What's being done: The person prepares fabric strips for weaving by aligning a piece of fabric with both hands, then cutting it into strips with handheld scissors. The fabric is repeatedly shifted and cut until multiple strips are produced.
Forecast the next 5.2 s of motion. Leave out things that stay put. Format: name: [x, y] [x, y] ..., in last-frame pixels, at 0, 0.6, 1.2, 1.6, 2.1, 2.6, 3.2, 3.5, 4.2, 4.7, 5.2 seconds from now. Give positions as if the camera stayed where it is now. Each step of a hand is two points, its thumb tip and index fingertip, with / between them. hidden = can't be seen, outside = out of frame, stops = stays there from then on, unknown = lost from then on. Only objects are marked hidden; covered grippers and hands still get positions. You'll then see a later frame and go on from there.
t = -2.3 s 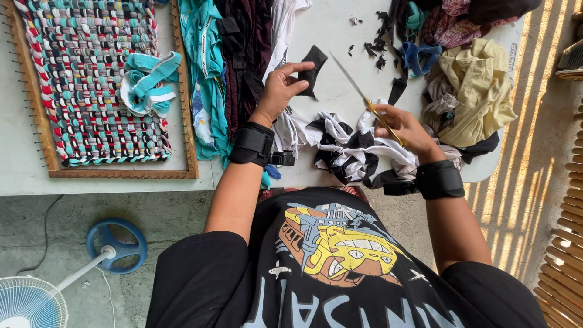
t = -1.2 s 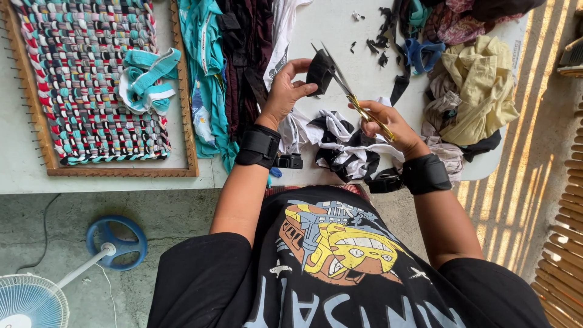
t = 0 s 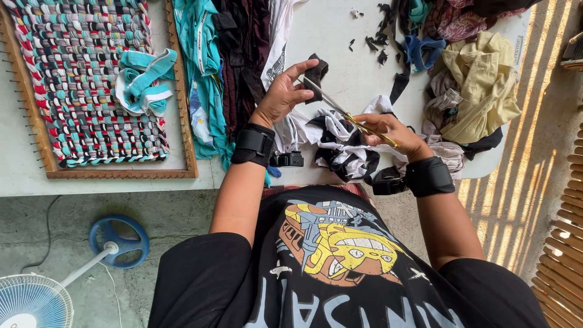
gold-handled scissors: [346, 116] [341, 104] [339, 103] [340, 98] [369, 73] [371, 61] [360, 78] [352, 92] [348, 89] stops
black fabric strip: [315, 77] [323, 85] [323, 81] [328, 83] [338, 91] [344, 99] [338, 88] [326, 89] stops
left hand: [315, 96]/[317, 62] [323, 101]/[327, 69] [326, 99]/[330, 65] [329, 100]/[334, 67] [330, 94]/[343, 75] [345, 89]/[345, 94] [330, 69]/[331, 70] [324, 59]/[325, 60] [322, 61]/[326, 62] [328, 67]/[330, 70] [326, 71]/[328, 69]
right hand: [366, 141]/[349, 120] [358, 131]/[343, 114] [352, 130]/[340, 114] [350, 125]/[340, 109] [364, 108]/[361, 82] [354, 101]/[373, 63] [352, 108]/[362, 77] [347, 129]/[358, 96] [345, 125]/[355, 96] [342, 125]/[351, 98] [342, 125]/[350, 99]

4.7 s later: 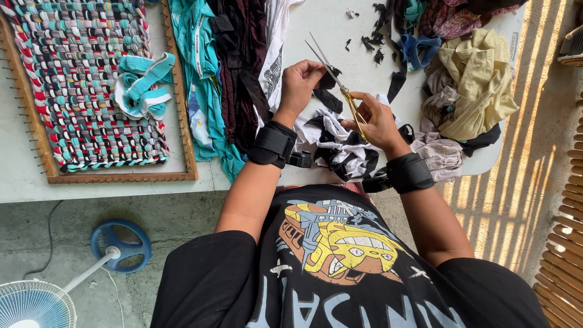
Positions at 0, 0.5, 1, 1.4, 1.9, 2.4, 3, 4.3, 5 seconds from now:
gold-handled scissors: [343, 89] [342, 90] [356, 91] [364, 90] [366, 87] [365, 79] [359, 49] [362, 55] [356, 51]
black fabric strip: [324, 91] [324, 91] [324, 93] [328, 105] stops
black fabric strip: [254, 93] [254, 93] [254, 93] [254, 93] [259, 101] [264, 77] [345, 87] [350, 89] [355, 105]
left hand: [325, 67]/[327, 70] [323, 71]/[325, 69] [316, 71]/[315, 73] [313, 84]/[318, 85] [250, 84]/[239, 81] [264, 80]/[256, 83] [327, 90]/[328, 86] [338, 101]/[346, 62] [340, 108]/[340, 105]
right hand: [340, 125]/[349, 97] [341, 125]/[348, 98] [349, 118]/[363, 98] [358, 118]/[370, 94] [368, 116]/[372, 91] [354, 106]/[369, 85] [346, 90]/[359, 57] [346, 94]/[364, 63] [353, 93]/[359, 61]

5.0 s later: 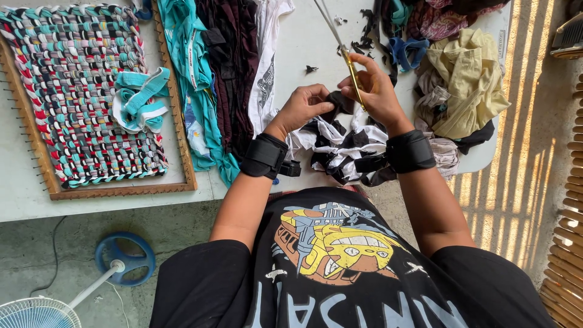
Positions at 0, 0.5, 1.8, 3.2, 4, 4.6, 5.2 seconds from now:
gold-handled scissors: [344, 51] [358, 96] [339, 105] [350, 95] [340, 101] stops
black fabric strip: [339, 101] [300, 72] [319, 83] [325, 91] stops
left hand: [332, 108]/[333, 104] [300, 70]/[299, 54] [323, 96]/[324, 66] [320, 78]/[320, 77] [318, 75]/[319, 81] [319, 77]/[319, 80] [320, 76]/[320, 76]
right hand: [344, 92]/[348, 60] [363, 123]/[362, 102] [352, 134]/[344, 112] [354, 127]/[353, 101] [343, 137]/[344, 105] [342, 135]/[345, 106] [343, 131]/[344, 105]

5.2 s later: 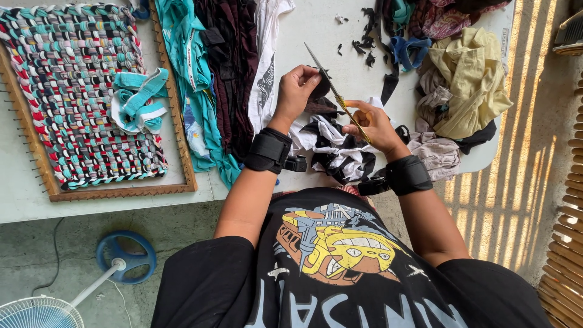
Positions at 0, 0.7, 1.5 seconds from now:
gold-handled scissors: [339, 98] [352, 91] [347, 75]
black fabric strip: [321, 89] [316, 102] [322, 97]
left hand: [319, 75]/[319, 75] [304, 84]/[302, 84] [321, 93]/[309, 78]
right hand: [342, 131]/[343, 105] [347, 118]/[356, 95] [341, 95]/[346, 82]

